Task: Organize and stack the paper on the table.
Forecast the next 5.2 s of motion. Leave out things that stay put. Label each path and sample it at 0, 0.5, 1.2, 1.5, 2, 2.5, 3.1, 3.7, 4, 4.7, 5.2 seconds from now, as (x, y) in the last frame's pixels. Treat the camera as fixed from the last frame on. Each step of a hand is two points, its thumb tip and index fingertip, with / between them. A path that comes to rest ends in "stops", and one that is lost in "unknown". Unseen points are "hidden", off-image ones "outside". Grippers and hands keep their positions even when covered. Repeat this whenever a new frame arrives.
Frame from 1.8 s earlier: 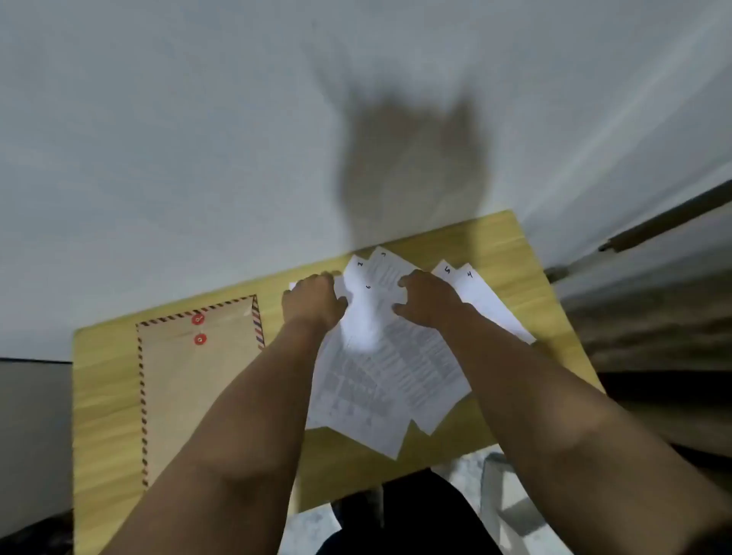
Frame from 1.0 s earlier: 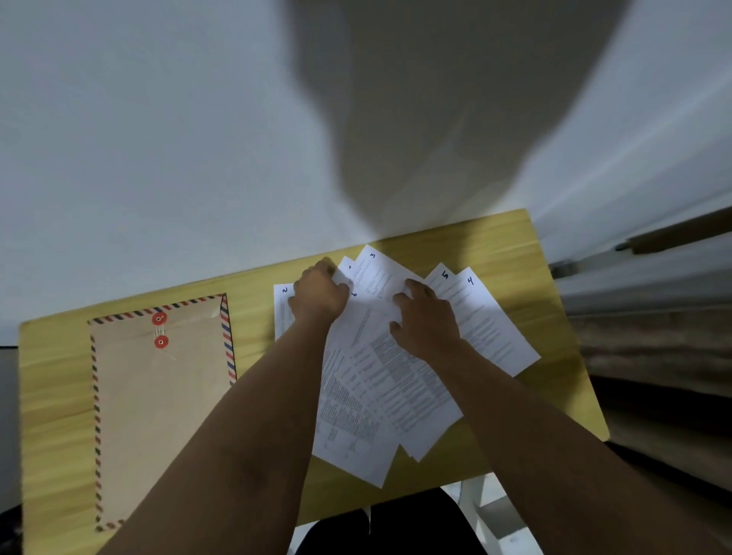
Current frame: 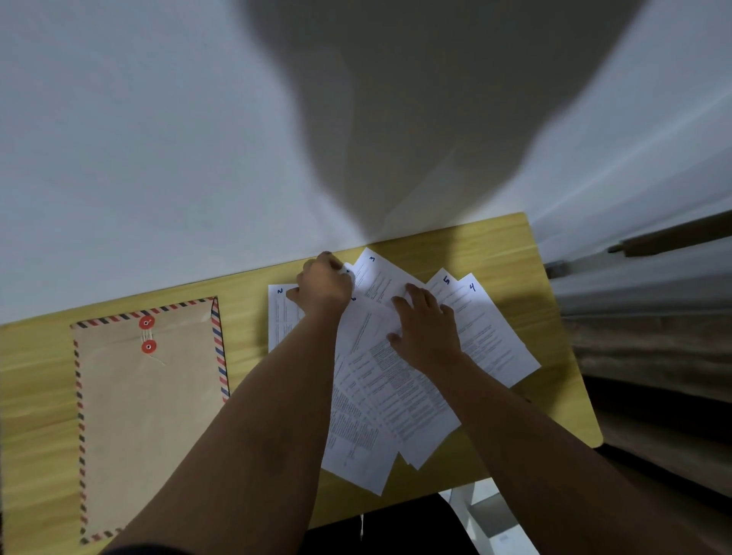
printed sheet numbered 1: (347, 274) (351, 273) (320, 334) (232, 366) (131, 445) (203, 439) (206, 407) (169, 422) (86, 455) outside outside
printed sheet numbered 2: (281, 318) (281, 318) (281, 318) (281, 318) (281, 318) (281, 318) (292, 333) (276, 355) (177, 417) hidden hidden
left hand: (338, 274)/(341, 268) (341, 266)/(343, 266) (297, 267)/(303, 282) (152, 327)/(174, 342) outside (123, 375)/(153, 343) (172, 348)/(192, 314) (122, 383)/(116, 405) outside unknown
right hand: (389, 336)/(397, 301) (393, 338)/(401, 301) (384, 338)/(400, 287) (270, 369)/(266, 313) outside (286, 309)/(289, 309) (282, 303)/(289, 289) (255, 290)/(267, 298) (129, 334)/(142, 340) unknown

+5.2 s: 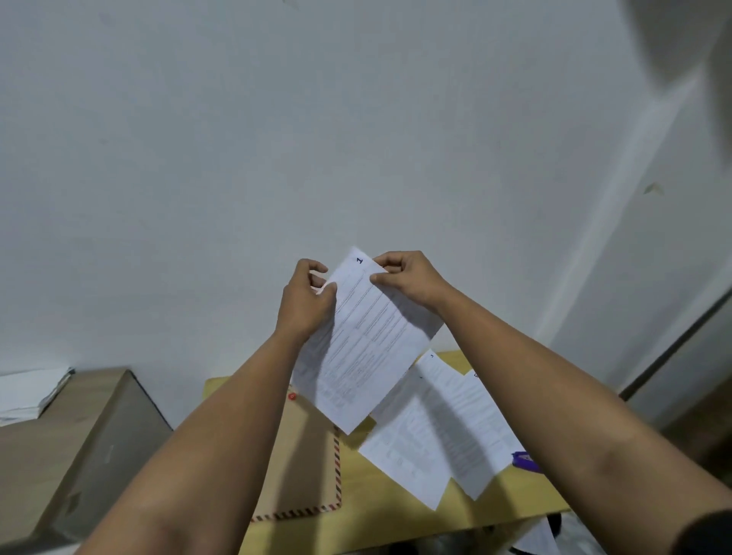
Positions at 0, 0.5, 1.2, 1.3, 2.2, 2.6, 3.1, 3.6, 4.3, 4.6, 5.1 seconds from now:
printed sheet numbered 1: (358, 341) (381, 397) (385, 391) (384, 390) (373, 361) (366, 328) (352, 335) (386, 346) (429, 382) stops
printed sheet numbered 3: (435, 374) (431, 376) (426, 377) (425, 377) (423, 328) (419, 286) hidden hidden hidden hidden hidden
printed sheet numbered 4: (483, 435) (483, 435) (483, 435) (483, 435) (483, 435) (483, 435) (483, 435) (483, 435) (483, 435) (490, 423) (489, 412)
left hand: (331, 284)/(327, 273) (361, 342)/(374, 332) (371, 362)/(385, 352) (371, 361)/(383, 351) (358, 333)/(367, 334) (344, 282)/(347, 284) (321, 267)/(329, 268) (355, 292)/(366, 279) (413, 348)/(423, 344) (426, 354)/(433, 351) (419, 351)/(430, 347)
right hand: (374, 280)/(368, 271) (405, 334)/(398, 324) (429, 364)/(435, 353) (429, 365)/(433, 354) (432, 299)/(430, 300) (393, 249)/(388, 252) (360, 239)/(356, 247) (410, 284)/(398, 272) (514, 378)/(524, 374) (497, 396)/(517, 386) (514, 382)/(515, 386)

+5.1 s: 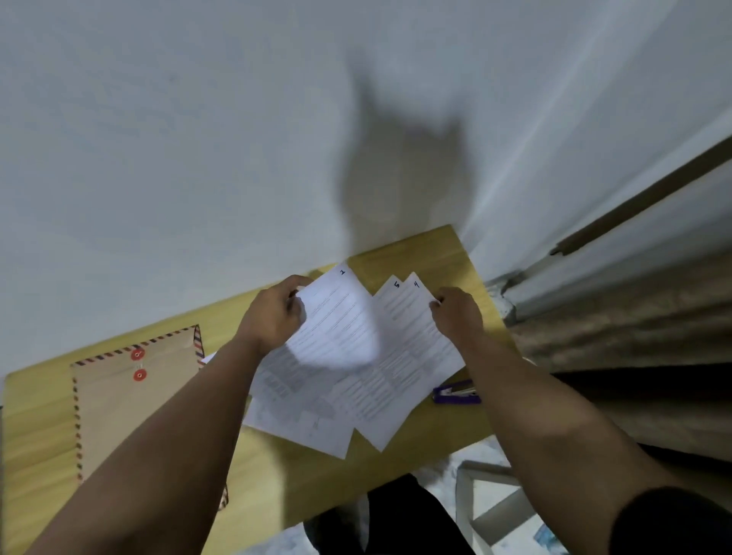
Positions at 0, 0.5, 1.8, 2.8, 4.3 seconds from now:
printed sheet numbered 1: (315, 343) (240, 399) (237, 419) (302, 367) (73, 498)
printed sheet numbered 4: (403, 357) (356, 379) hidden hidden hidden
printed sheet numbered 5: (389, 291) (389, 291) (389, 291) (393, 365) (37, 276)
left hand: (294, 300)/(311, 289) (195, 360)/(219, 334) (173, 335)/(183, 288) (284, 321)/(294, 301) outside
right hand: (438, 303)/(439, 313) (389, 292)/(393, 299) (263, 305)/(252, 272) (403, 316)/(419, 291) (26, 410)/(14, 399)

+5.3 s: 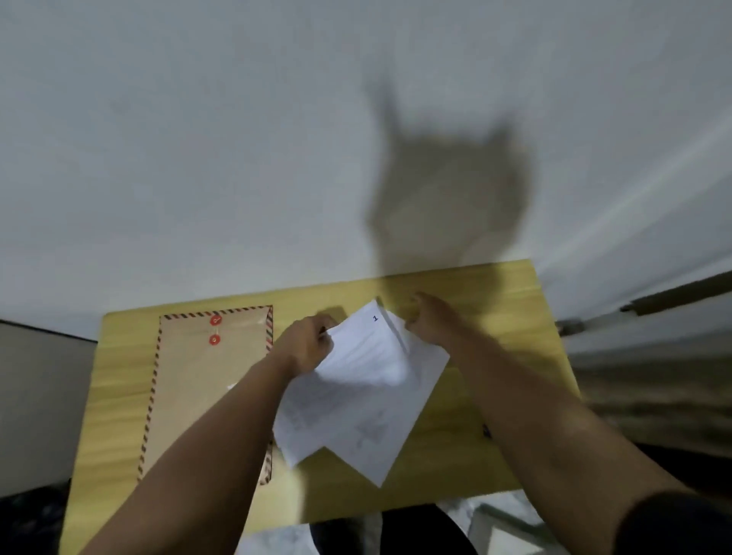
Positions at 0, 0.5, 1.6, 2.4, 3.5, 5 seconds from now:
printed sheet numbered 1: (332, 380) (319, 376) (213, 394) (127, 451) (404, 314) (436, 323)
printed sheet numbered 6: (377, 418) (374, 418) (309, 420) hidden hidden hidden
left hand: (321, 340)/(325, 345) (300, 333)/(304, 336) (165, 363)/(184, 348) outside (339, 302)/(347, 289) (400, 299)/(408, 298)
right hand: (407, 326)/(418, 297) (398, 348)/(405, 320) (384, 301)/(372, 305) (111, 376)/(146, 355) (453, 346)/(456, 322) (471, 260)/(470, 259)

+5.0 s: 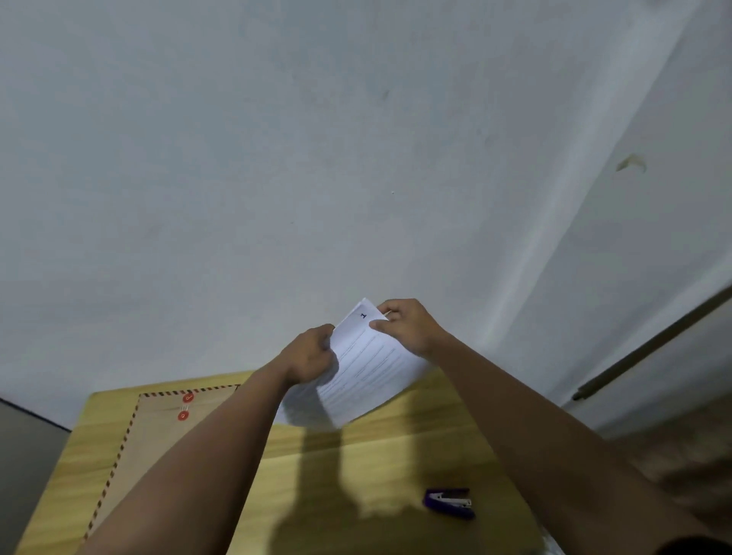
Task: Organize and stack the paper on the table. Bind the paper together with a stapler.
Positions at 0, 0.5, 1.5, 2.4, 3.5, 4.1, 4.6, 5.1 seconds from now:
printed sheet numbered 1: (349, 372) (352, 353) (355, 387) (350, 412) (331, 431) (330, 403) (343, 405) (359, 413)
purple stapler: (448, 502) (448, 502) (448, 502) (448, 502) (424, 394) (411, 354) (409, 352) (416, 361)
left hand: (324, 354)/(329, 353) (304, 326)/(307, 329) (306, 348)/(313, 353) (338, 365)/(361, 352) (323, 390)/(347, 371) (311, 364)/(336, 349) (331, 352)/(370, 338) (346, 355)/(392, 345)
right hand: (371, 323)/(371, 323) (400, 332)/(399, 327) (391, 360)/(386, 352) (392, 356)/(389, 368) (427, 387)/(424, 398) (401, 335)/(394, 353) (398, 334)/(400, 358) (398, 337)/(404, 364)

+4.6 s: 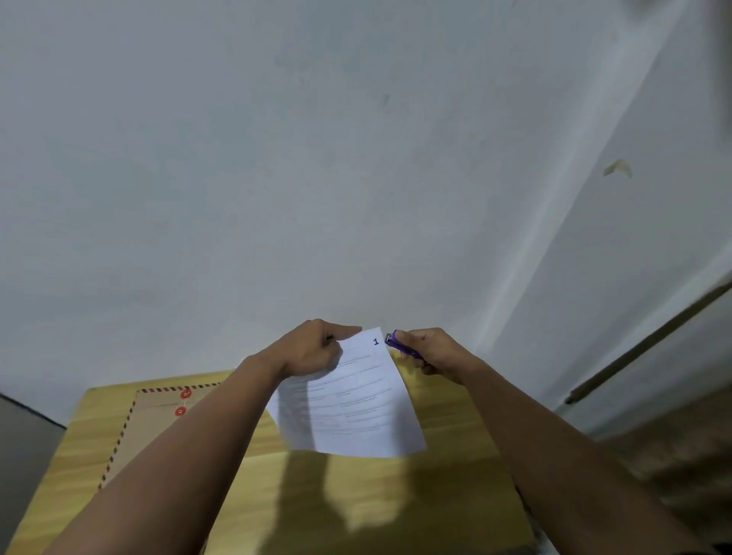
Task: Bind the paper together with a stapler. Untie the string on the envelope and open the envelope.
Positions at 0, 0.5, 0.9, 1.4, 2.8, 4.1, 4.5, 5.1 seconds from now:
printed sheet numbered 1: (341, 396) (357, 402) (342, 407) (335, 402) (332, 456) (288, 445) stops
purple stapler: (405, 347) (411, 355) (403, 363) (394, 355) hidden (377, 447) stops
brown string-tie envelope with striped border: (154, 429) (154, 429) (154, 429) (154, 429) (154, 429) (154, 429) (63, 463) (75, 463)
left hand: (329, 345)/(368, 332) (344, 347)/(389, 339) (336, 352)/(383, 343) (326, 348)/(376, 341) (337, 415)/(340, 386) (162, 440)/(156, 403) (161, 469)/(158, 421) (176, 451)/(161, 417)
right hand: (394, 329)/(397, 353) (395, 331)/(400, 358) (382, 337)/(392, 360) (373, 331)/(387, 354) (423, 430)/(440, 417) (179, 428)/(182, 433) (172, 389)/(172, 396) (200, 442)/(210, 450)

